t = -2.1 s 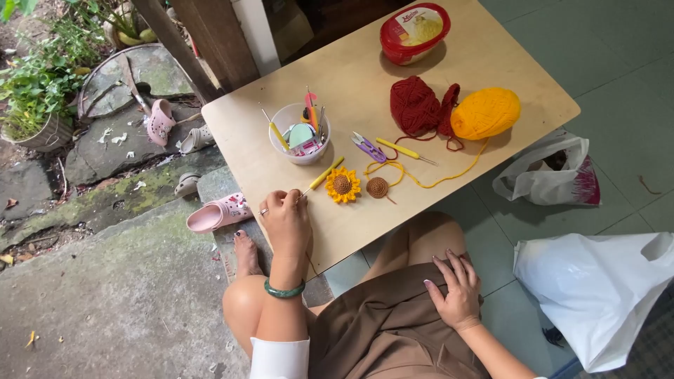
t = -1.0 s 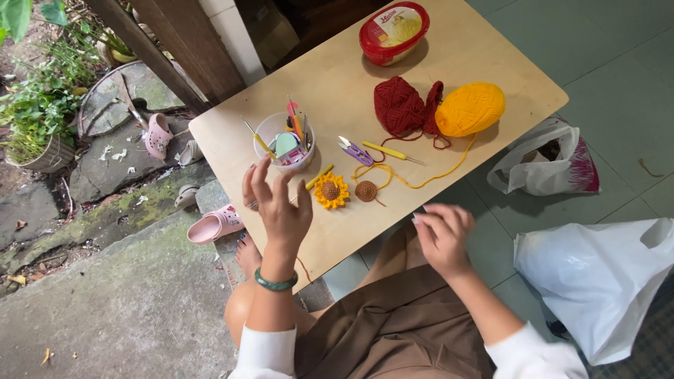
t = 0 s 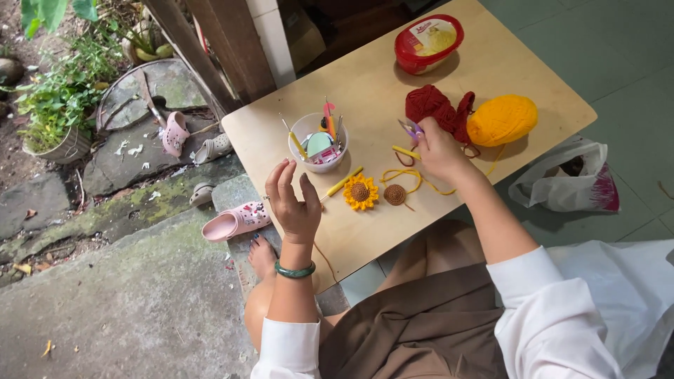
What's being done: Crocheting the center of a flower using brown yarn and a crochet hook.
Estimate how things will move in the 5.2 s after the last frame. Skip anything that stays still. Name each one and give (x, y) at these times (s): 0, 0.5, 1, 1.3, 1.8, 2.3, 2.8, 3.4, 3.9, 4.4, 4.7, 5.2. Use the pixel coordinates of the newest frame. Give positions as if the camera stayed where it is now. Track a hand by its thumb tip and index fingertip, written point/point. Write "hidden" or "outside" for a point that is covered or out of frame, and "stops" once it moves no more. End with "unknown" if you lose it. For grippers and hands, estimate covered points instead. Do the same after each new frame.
purple thread snips: (414, 132) (403, 154) (418, 167) (421, 181) (427, 210) (428, 228) (424, 228) (423, 223) (422, 222) (462, 174) (456, 165) (456, 172)
yellow crochet hook: (406, 153) (396, 152) (390, 180) (396, 194) (413, 183) stops
brown crocheted disc: (395, 195) (395, 195) (395, 195) (399, 209) (396, 210) (401, 209) (404, 209) (408, 209) (407, 209) (395, 207) stops
left hand: (302, 175)/(295, 162) (316, 176)/(310, 161) (377, 194)/(379, 178) (396, 199)/(397, 183) (403, 202)/(395, 203) (403, 203)/(402, 208) (405, 204)/(403, 209) (408, 206)/(406, 211) (405, 207)/(404, 211) (370, 187)/(371, 192) (304, 175)/(309, 181) (344, 202)/(343, 212)
right hand: (418, 136)/(417, 133) (398, 167)/(404, 161) (402, 177)/(409, 179) (402, 193)/(409, 193) (430, 208)/(420, 211) (429, 215)/(414, 224) (420, 213)/(411, 224) (417, 208)/(411, 218) (418, 206)/(410, 217) (453, 178)/(467, 168) (448, 173)/(465, 160) (346, 211)/(344, 191)

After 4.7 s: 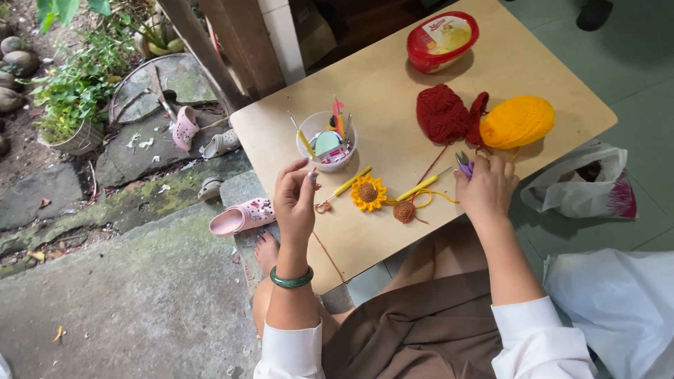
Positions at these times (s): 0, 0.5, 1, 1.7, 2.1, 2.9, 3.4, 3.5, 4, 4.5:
yellow crochet hook: (349, 184) (349, 184) (349, 184) (343, 194) (347, 200) (381, 209) (399, 208) (399, 210) (398, 215) (406, 221)
brown yarn piece with tail: (323, 207) (323, 207) (323, 207) (326, 208) (319, 223) (364, 214) (372, 206) (373, 206) (374, 210) (377, 226)
left hand: (310, 175)/(315, 182) (349, 204)/(349, 213) (312, 197)/(306, 197) (329, 207)/(321, 206) (322, 221)/(321, 219) (369, 230)/(366, 202) (370, 213)/(363, 204) (373, 221)/(367, 197) (382, 216)/(380, 196) (393, 237)/(394, 221)
right hand: (458, 175)/(476, 162) (352, 213)/(350, 193) (359, 218)/(355, 217) (358, 238)/(359, 238) (350, 237)/(357, 234) (381, 225)/(381, 226) (396, 223)/(395, 224) (395, 224)/(395, 225) (399, 230)/(399, 232) (407, 236)/(416, 235)

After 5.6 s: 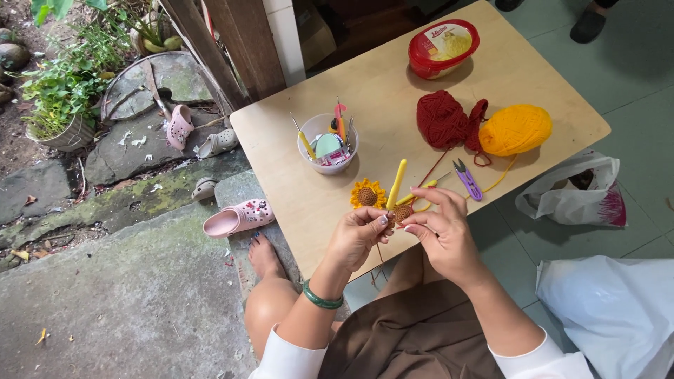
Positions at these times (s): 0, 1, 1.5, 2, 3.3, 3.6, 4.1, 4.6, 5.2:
yellow crochet hook: (396, 186) (412, 181) (432, 193) (425, 189) (399, 164) (397, 166) (406, 171) (423, 185) (406, 188)
yellow crochet hook: (420, 191) (420, 191) (420, 191) (420, 191) (420, 191) (413, 189) (469, 210) (415, 203) (423, 201)
brown yarn piece with tail: (388, 220) (394, 219) (396, 223) (390, 217) (379, 202) (377, 202) (380, 204) (388, 211) (380, 208)
left hand: (385, 219)/(388, 214) (391, 221)/(393, 211) (397, 227)/(397, 213) (388, 220)/(389, 205) (377, 206)/(375, 191) (375, 206)/(374, 191) (380, 208)/(378, 195) (387, 214)/(385, 201) (379, 207)/(380, 201)
right hand: (404, 226)/(404, 222) (398, 218)/(401, 220) (399, 219)/(405, 221) (442, 204)/(428, 203) (436, 183)/(432, 183) (441, 182)/(439, 182) (432, 198)/(423, 214) (391, 206)/(391, 211) (406, 196)/(404, 199)

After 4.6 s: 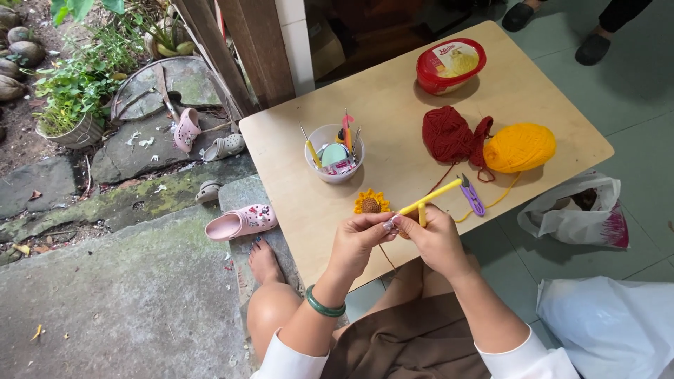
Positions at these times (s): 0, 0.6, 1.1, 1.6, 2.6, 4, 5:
yellow crochet hook: (428, 198) (411, 200) (417, 213) (419, 207) (425, 212) (435, 208) (405, 194)
yellow crochet hook: (422, 215) (422, 215) (418, 215) (417, 215) (420, 209) (425, 196) (408, 197)
right hand: (396, 217)/(396, 222) (411, 207)/(409, 211) (395, 215)/(393, 217) (393, 218)/(393, 219) (390, 219)/(387, 212) (409, 210)/(402, 208) (397, 201)/(391, 195)

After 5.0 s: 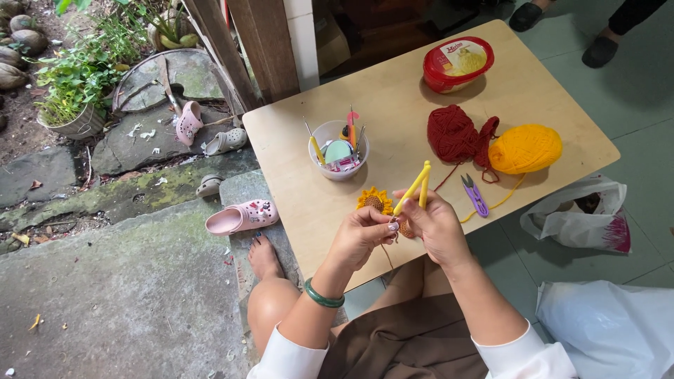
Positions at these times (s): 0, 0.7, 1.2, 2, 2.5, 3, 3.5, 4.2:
yellow crochet hook: (410, 192) (400, 193) (403, 199) (416, 213) (433, 225) (422, 215) (422, 198) (446, 214)
yellow crochet hook: (423, 191) (464, 261) (440, 271) (420, 273) (422, 277) (424, 275) (427, 252) (437, 260)
left hand: (396, 227)/(390, 220) (390, 226)/(386, 218) (392, 227)/(387, 219) (390, 229)/(386, 223) (392, 232)/(387, 231) (388, 230)/(379, 231) (391, 217)/(384, 216) (399, 233)/(398, 224)
right hand: (402, 199)/(396, 193) (430, 242)/(424, 236) (406, 250)/(402, 243) (404, 250)/(412, 244) (405, 257)/(402, 241) (405, 253)/(391, 241) (402, 235)/(409, 227) (411, 247)/(418, 237)

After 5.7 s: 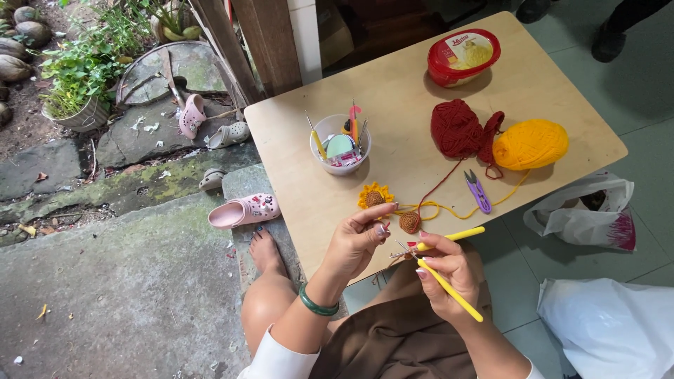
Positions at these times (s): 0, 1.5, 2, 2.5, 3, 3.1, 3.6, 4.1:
yellow crochet hook: (447, 286) (441, 282) (443, 281) (460, 273) (449, 282) (452, 279) (466, 264) (464, 267)
brown yarn piece with tail: (402, 254) (401, 243) (401, 241) (410, 241) stops
left hand: (386, 229)/(390, 207) (394, 227)/(395, 223) (393, 230)/(402, 218) (394, 233)/(402, 219) (402, 239)/(408, 226) (404, 239)/(411, 227) (406, 238)/(413, 229) (398, 247)/(409, 232)
right hand: (422, 272)/(428, 265) (417, 267)/(425, 256) (419, 265)/(426, 255) (434, 257)/(439, 251) (425, 264)/(434, 256) (428, 263)/(435, 255) (442, 250)/(443, 249) (439, 254)/(441, 253)

